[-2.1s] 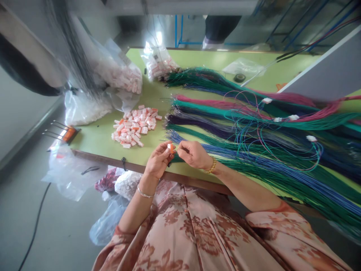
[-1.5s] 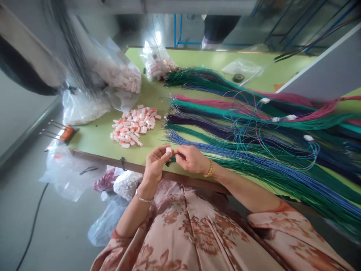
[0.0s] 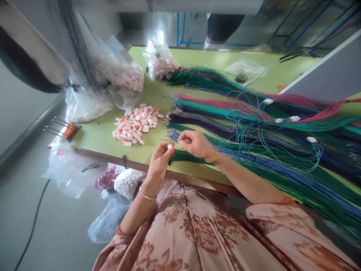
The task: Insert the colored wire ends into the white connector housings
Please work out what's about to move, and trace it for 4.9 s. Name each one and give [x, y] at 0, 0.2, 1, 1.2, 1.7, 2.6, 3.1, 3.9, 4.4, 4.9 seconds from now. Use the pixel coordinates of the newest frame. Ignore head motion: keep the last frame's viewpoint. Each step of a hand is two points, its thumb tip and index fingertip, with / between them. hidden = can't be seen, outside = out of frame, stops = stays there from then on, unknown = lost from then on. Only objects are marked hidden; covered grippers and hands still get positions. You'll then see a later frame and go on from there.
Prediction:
white and orange connector housing: [170, 148] [174, 145] [177, 146] [176, 148] [178, 148] [177, 145] [176, 146] [177, 143] [179, 143] [180, 144]
blue wire: [179, 142] [183, 145] [183, 147] [183, 148] [184, 149] hidden hidden hidden hidden hidden
dark green wire: hidden hidden hidden hidden hidden [193, 129] [183, 123] [185, 143] stops
left hand: [174, 148]/[171, 145] [176, 146]/[174, 142] [180, 148]/[176, 144] [179, 148]/[175, 145] [182, 149]/[177, 146] [180, 146]/[176, 142] [178, 145]/[175, 143] [180, 144]/[177, 139] [181, 145]/[178, 140] [183, 145]/[179, 141]
right hand: [180, 144]/[180, 144] [182, 148]/[184, 150] [180, 149]/[183, 152] [180, 151]/[182, 153] [184, 150]/[184, 152] [195, 132]/[193, 129] [185, 124]/[186, 124] [186, 144]/[188, 147] [187, 148]/[189, 151] [185, 148]/[188, 153]

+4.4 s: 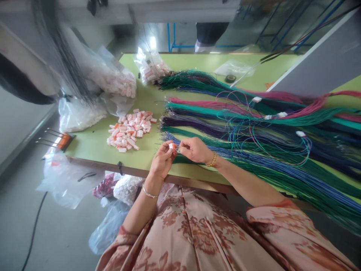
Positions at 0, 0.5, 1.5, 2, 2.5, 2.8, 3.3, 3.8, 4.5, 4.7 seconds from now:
dark purple wire: hidden hidden hidden [170, 122] [170, 122] [176, 115] [180, 126] [181, 141] stops
right hand: [180, 150]/[183, 154] [178, 151]/[181, 155] [182, 124]/[182, 125] [171, 125]/[172, 124] [171, 124]/[171, 124] [176, 116]/[175, 117] [181, 127]/[182, 128] [182, 144]/[183, 144] stops

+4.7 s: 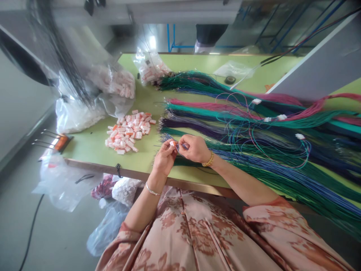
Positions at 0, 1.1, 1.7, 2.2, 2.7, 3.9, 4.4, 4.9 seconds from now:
dark thin wire: hidden hidden hidden [182, 114] [176, 116] [183, 139] stops
left hand: [175, 145]/[172, 141] [178, 141]/[174, 139] [176, 140]/[173, 138] [176, 140]/[173, 138] [176, 141]/[173, 139] [178, 140]/[175, 136] stops
right hand: [180, 147]/[181, 147] [182, 136]/[182, 138] [187, 117]/[186, 118] [184, 116]/[182, 116] [177, 115]/[178, 117] [183, 142]/[185, 143] stops

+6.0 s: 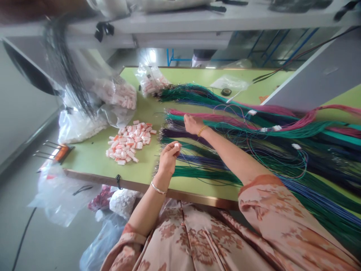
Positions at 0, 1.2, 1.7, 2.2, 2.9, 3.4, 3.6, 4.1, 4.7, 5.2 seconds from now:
dark thin wire: [185, 119] [179, 139] [184, 142] [183, 144] [182, 145] [184, 142] hidden hidden hidden hidden
teal wire: hidden hidden hidden hidden hidden hidden hidden [187, 116] [174, 118] [183, 137]
right hand: [186, 123]/[185, 122] [179, 140]/[180, 141] [184, 145]/[185, 145] [184, 146]/[184, 148] [181, 146]/[182, 148] [184, 144]/[185, 146] [185, 129]/[184, 131] [188, 117]/[186, 118] [174, 121]/[174, 121] [183, 140]/[184, 140]

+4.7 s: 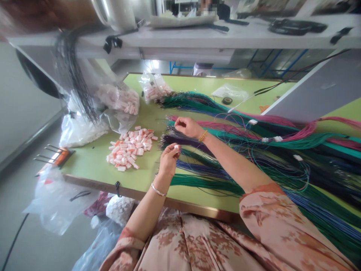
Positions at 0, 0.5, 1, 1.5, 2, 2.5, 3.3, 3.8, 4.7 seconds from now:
white and orange connector housing: [177, 148] [178, 147] [180, 148] [181, 149] [182, 149] [182, 149] [181, 149] [182, 148] [190, 143]
teal wire: [176, 126] [185, 145] [185, 146] [185, 148] [196, 142] [195, 143] [194, 143] [194, 143] hidden
pink wire: hidden hidden hidden hidden hidden [190, 119] [189, 111] [182, 128] [196, 140]
left hand: [179, 147]/[176, 145] [181, 147]/[177, 145] [182, 148]/[179, 146] [184, 149]/[180, 147] [184, 149]/[181, 147] [184, 149]/[181, 148] [183, 149]/[181, 148] [184, 148]/[181, 147] [194, 143]/[189, 140]
right hand: [176, 128]/[176, 128] [185, 148]/[185, 148] [184, 149]/[185, 149] [185, 149]/[185, 151] [191, 121]/[189, 121] [189, 120]/[189, 121] [189, 113]/[188, 114] [183, 130]/[183, 131] [197, 142]/[197, 144]

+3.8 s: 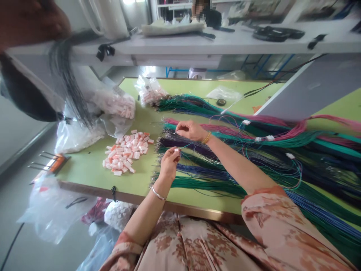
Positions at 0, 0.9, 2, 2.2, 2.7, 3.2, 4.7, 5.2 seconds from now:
white and orange connector housing: [177, 151] [186, 145] [189, 143] [186, 140] [185, 137] [184, 137] [175, 139] [175, 140]
teal wire: [190, 145] hidden hidden hidden [196, 139] [195, 141] [190, 139] [188, 138]
pink wire: [177, 131] [191, 143] [194, 142] [195, 141] [197, 137] [195, 138] [191, 138] [188, 136]
left hand: [180, 151]/[177, 149] [189, 145]/[184, 143] [191, 144]/[187, 141] [190, 140]/[185, 138] [187, 137]/[185, 133] [188, 136]/[185, 136] [183, 138]/[177, 140] [183, 138]/[177, 141]
right hand: [178, 133]/[178, 133] [192, 144]/[192, 146] [194, 142]/[194, 143] [192, 151]/[192, 132] [202, 139]/[197, 137] [191, 145]/[189, 134] [228, 103]/[226, 103] unknown

